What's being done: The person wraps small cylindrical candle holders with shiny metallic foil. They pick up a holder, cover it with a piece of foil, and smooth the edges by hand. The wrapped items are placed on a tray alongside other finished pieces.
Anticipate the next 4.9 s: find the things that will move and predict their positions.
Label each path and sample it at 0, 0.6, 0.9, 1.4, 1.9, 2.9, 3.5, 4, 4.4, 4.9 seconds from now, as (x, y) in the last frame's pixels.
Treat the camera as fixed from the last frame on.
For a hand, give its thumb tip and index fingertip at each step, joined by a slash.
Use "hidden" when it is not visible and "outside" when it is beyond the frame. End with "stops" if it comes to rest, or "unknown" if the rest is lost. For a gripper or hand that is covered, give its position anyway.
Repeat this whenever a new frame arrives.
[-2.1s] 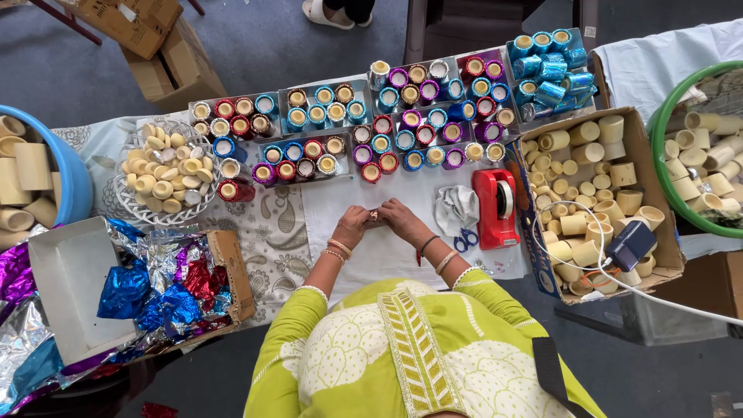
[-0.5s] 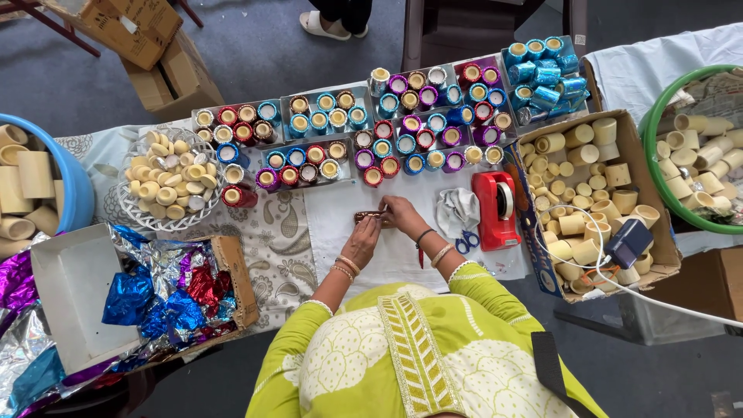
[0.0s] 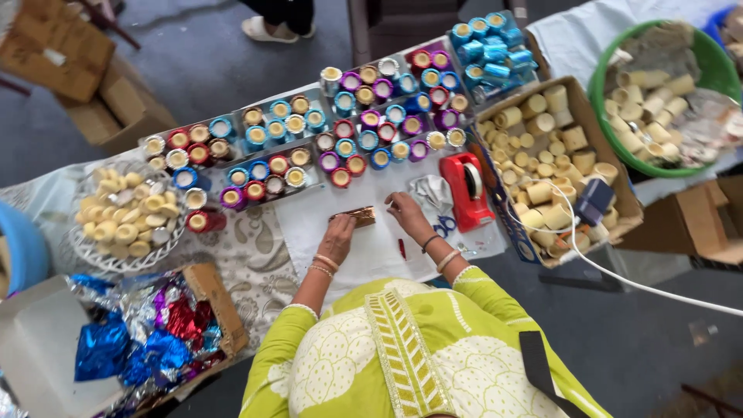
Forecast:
right hand: (388, 210)/(388, 201) (493, 206)/(496, 206) (489, 210)/(493, 208) (496, 209)/(496, 209) (493, 219)/(497, 219) (361, 214)/(364, 211) (362, 209)/(364, 207) (370, 209)/(362, 203) (366, 215)/(358, 207) (385, 206)/(380, 197)

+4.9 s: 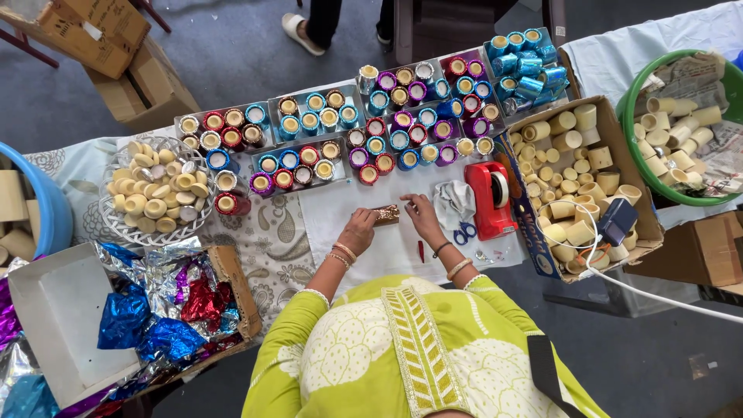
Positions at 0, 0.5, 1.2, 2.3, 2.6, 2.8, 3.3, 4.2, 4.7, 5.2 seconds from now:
right hand: (406, 206)/(402, 197) (389, 222)/(380, 211) (411, 219)/(412, 204) (515, 221)/(516, 217) (516, 229)/(523, 227) (511, 231)/(513, 232) (422, 231)/(423, 230) (373, 213)/(373, 197) (374, 211)/(377, 200) (403, 215)/(408, 217)

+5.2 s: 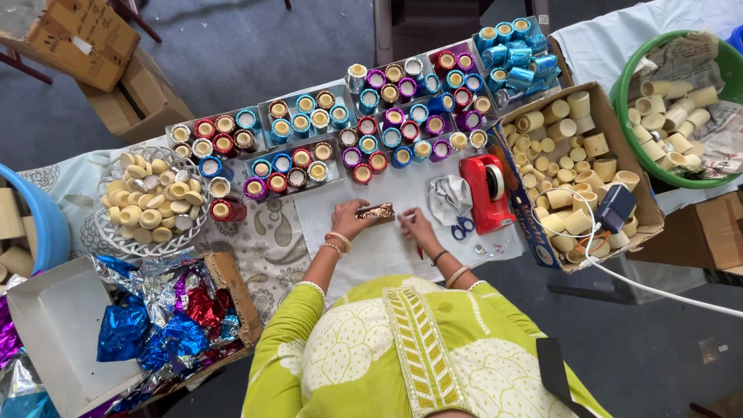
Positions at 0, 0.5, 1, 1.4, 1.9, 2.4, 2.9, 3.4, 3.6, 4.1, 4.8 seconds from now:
right hand: (401, 214)/(406, 216) (380, 223)/(390, 197) (378, 226)/(380, 198) (377, 227)/(375, 205) (378, 218)/(375, 206) (377, 216)/(375, 199) (376, 215)/(376, 198) (373, 215)/(371, 204) (373, 216)/(366, 201) (370, 214)/(365, 209) (381, 225)/(371, 221)

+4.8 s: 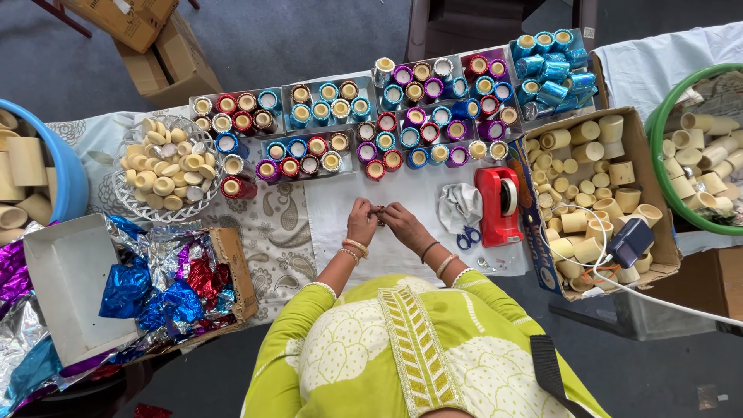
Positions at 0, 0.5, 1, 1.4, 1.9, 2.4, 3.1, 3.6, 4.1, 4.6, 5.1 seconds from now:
left hand: (373, 213)/(375, 209) (373, 216)/(381, 208) (373, 216)/(372, 203) (375, 216)/(377, 210) (375, 216)/(377, 210) (376, 215)/(377, 210) (375, 216)/(375, 212) (375, 216)/(376, 212) (375, 217)/(383, 209) (382, 224)/(387, 210) (388, 224)/(390, 211)
right hand: (389, 223)/(379, 217) (392, 225)/(379, 216) (384, 213)/(378, 199) (384, 211)/(377, 200) (382, 209)/(381, 206) (384, 213)/(381, 208) (382, 213)/(377, 204) (384, 219)/(378, 210) (392, 236)/(380, 215) (438, 218)/(438, 209) (524, 235)/(535, 229)

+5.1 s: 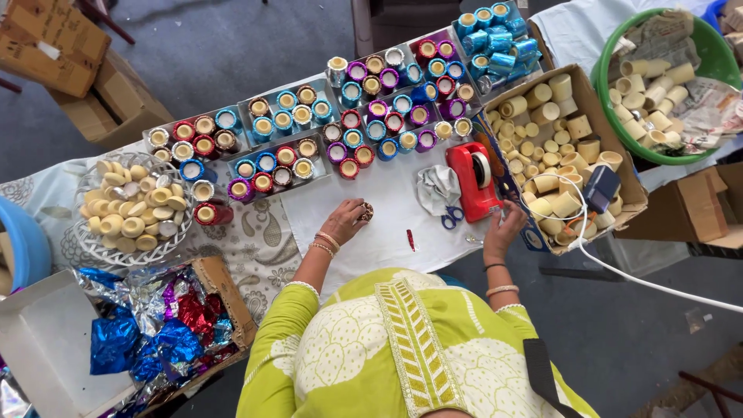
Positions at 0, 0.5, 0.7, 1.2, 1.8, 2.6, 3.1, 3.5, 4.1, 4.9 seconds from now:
right hand: (497, 208)/(506, 200) (497, 201)/(500, 195) (502, 202)/(506, 196) (386, 218)/(383, 208) (373, 215)/(376, 211) (375, 216)/(378, 212) (376, 215)/(376, 211) (374, 214)/(373, 201) (369, 212)/(368, 205) (370, 222)/(366, 214)

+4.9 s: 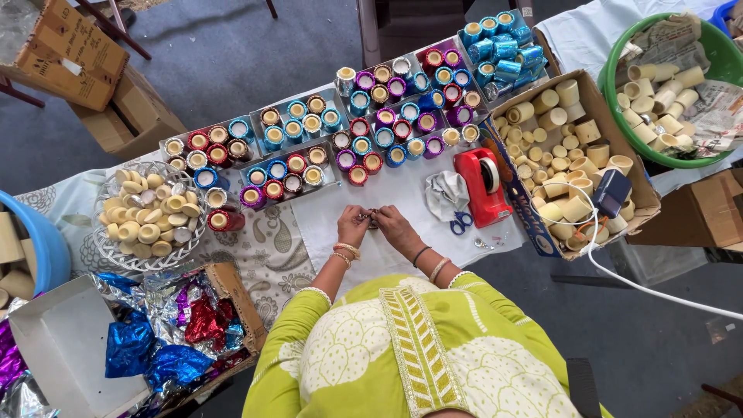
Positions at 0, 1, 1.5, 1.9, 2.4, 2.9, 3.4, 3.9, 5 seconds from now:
left hand: (368, 218)/(368, 213) (360, 226)/(373, 214) (364, 227)/(377, 214) (365, 231)/(380, 220) stops
right hand: (376, 224)/(373, 216) (382, 234)/(374, 215) (384, 234)/(375, 218) (430, 223)/(426, 209) (507, 209)/(510, 206) (503, 209)/(509, 209) (507, 215)/(513, 212) (502, 221)/(504, 221) (378, 212)/(378, 212)

